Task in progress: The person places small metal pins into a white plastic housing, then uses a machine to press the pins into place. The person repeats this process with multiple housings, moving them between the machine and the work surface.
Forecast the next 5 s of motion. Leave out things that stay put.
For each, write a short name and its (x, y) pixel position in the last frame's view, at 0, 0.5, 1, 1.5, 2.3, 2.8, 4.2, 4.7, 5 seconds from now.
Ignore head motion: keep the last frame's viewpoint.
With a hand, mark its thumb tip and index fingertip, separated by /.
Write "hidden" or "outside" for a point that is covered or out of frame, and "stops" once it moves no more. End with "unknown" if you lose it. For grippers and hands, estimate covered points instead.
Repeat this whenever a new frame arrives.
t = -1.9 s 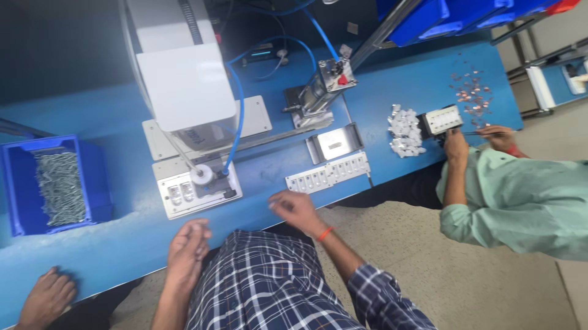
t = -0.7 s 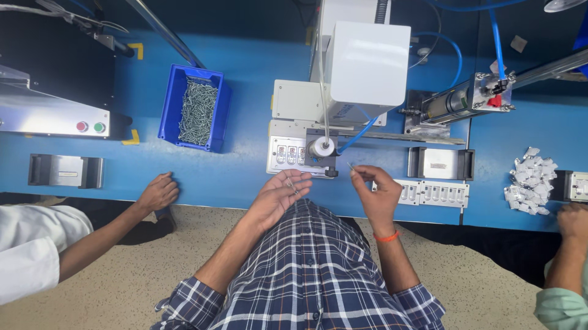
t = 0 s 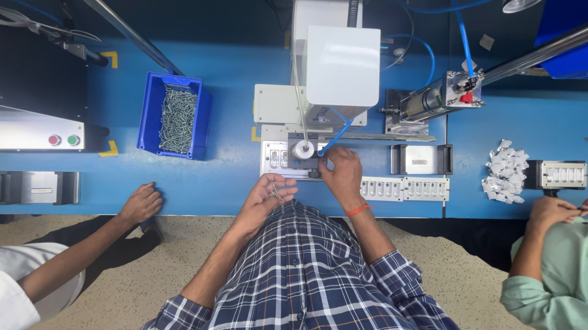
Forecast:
left hand: (279, 197)/(286, 180) (278, 195)/(283, 177) (280, 200)/(283, 163) (277, 208)/(284, 164) (271, 181)/(280, 180) (272, 188)/(279, 187) (260, 198)/(266, 168) (252, 197)/(257, 158) (226, 180)/(222, 153)
right hand: (321, 159)/(325, 155) (324, 158)/(326, 154) (311, 182)/(310, 173) (284, 199)/(281, 190) (319, 156)/(321, 153) (323, 161)/(328, 156) (317, 159)/(323, 157) (260, 193)/(258, 186) (253, 157)/(252, 150)

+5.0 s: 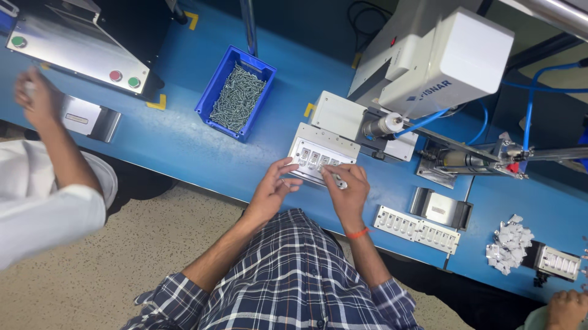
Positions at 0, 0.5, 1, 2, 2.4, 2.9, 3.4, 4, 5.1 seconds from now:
five-slot metal fixture tray: (322, 162) (322, 162) (322, 162) (327, 157) (240, 100) (232, 93) (235, 96) (233, 104) (201, 147)
metal tray holder with black ends: (81, 116) (81, 116) (81, 116) (81, 116) (81, 116) (81, 116) (81, 116) (118, 126) (199, 146)
handful of white plastic housings: (318, 160) (318, 160) (318, 160) (330, 157) (239, 99) (234, 93) (235, 96) (233, 104) (195, 146)
left hand: (288, 186)/(292, 159) (285, 182)/(284, 149) (292, 172)/(285, 134) (245, 174)/(245, 162) (238, 179)/(240, 166) (185, 202)/(186, 195) (133, 150)/(111, 140) (146, 143)/(139, 131) (143, 178)/(146, 171)
right hand: (324, 173)/(327, 167) (312, 162)/(316, 154) (310, 163)/(311, 158) (311, 175)/(314, 138) (221, 118)/(228, 86) (212, 132)/(216, 100) (261, 193)/(261, 173) (215, 131)/(223, 109) (200, 162)/(200, 133)

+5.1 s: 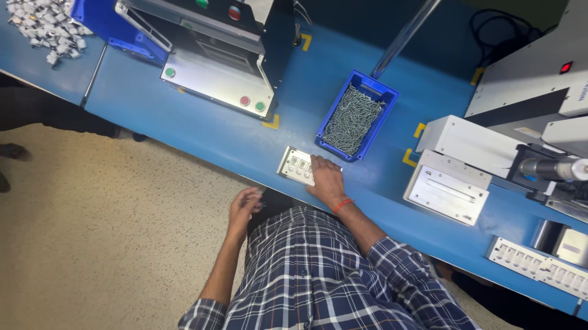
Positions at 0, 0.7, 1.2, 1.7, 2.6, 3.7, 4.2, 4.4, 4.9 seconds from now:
handful of tiny white plastic caps: hidden hidden (164, 20) (159, 37) hidden (328, 189) (296, 176) (289, 177) (274, 177)
left hand: (258, 197)/(258, 189) (114, 23)/(109, 12) (177, 25)/(182, 14) (163, 33)/(168, 35) outside (328, 186)/(339, 189) (298, 162)/(298, 170) (294, 162)/(295, 168) (280, 165)/(288, 164)
right hand: (311, 184)/(313, 156) (306, 178)/(316, 150) (296, 172)/(317, 140) (292, 169)/(309, 141) (300, 191)/(318, 173) (332, 190)/(338, 181) (339, 190)/(341, 184) (341, 188)/(342, 182) (331, 182)/(334, 177)

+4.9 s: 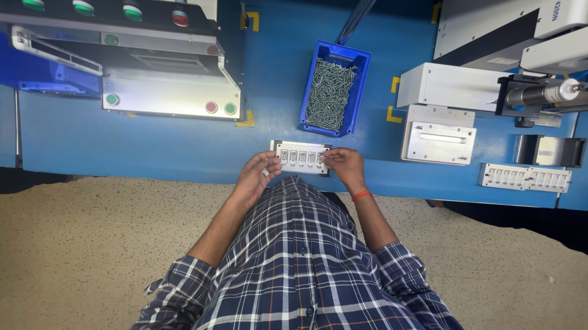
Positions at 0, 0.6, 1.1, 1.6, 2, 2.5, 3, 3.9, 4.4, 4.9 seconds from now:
handful of tiny white plastic caps: (266, 172) (276, 168) (286, 164) (275, 170) (267, 177) (274, 174) (266, 172) hidden hidden hidden
left hand: (267, 158)/(275, 154) (277, 162)/(284, 159) (292, 162)/(295, 158) (278, 156)/(285, 152) (269, 158)/(278, 161) (281, 158)/(291, 159) (270, 159)/(279, 156) (280, 161)/(283, 157) (286, 161)/(289, 158) (270, 158)/(274, 156)
right hand: (323, 158)/(323, 152) (321, 156)/(322, 152) (300, 166)/(298, 157) (314, 158)/(314, 152) (312, 157)/(314, 152) (299, 159)/(300, 143) (310, 157)/(307, 149) (301, 155)/(302, 146) (302, 159)/(302, 151) (295, 153)/(296, 149)

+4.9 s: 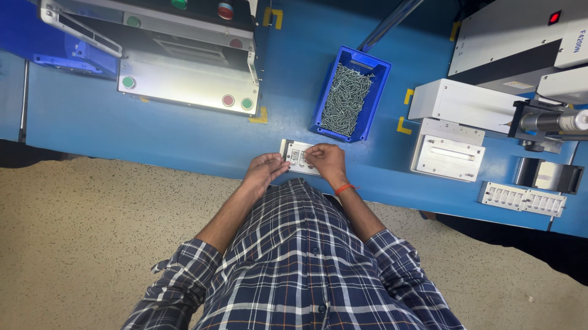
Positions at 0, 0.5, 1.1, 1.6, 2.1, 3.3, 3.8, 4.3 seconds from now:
handful of white plastic housings: (303, 159) (303, 159) (303, 159) (303, 159) (303, 159) (303, 157) (274, 155) (64, 122)
left hand: (278, 158)/(282, 157) (284, 160)/(286, 154) (292, 160)/(292, 153) (293, 164)/(290, 147) (296, 162)/(296, 148) (302, 149)/(306, 148) (273, 134)/(291, 137) (51, 106)/(58, 96)
right hand: (305, 156)/(306, 152) (303, 156)/(303, 150) (298, 167)/(299, 158) (298, 155)/(298, 152) (296, 154)/(298, 148) (329, 171)/(330, 156) (280, 160)/(279, 142) (295, 158)/(300, 135)

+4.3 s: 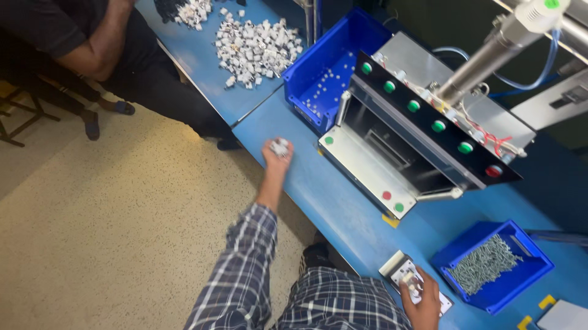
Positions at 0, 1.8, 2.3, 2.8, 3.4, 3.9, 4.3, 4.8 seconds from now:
five-slot metal fixture tray: (421, 289) outside outside stops
metal tray holder with black ends: (413, 282) (413, 282) (414, 294) (414, 295) (418, 299) stops
right hand: (401, 282)/(418, 266) outside outside outside outside outside outside outside

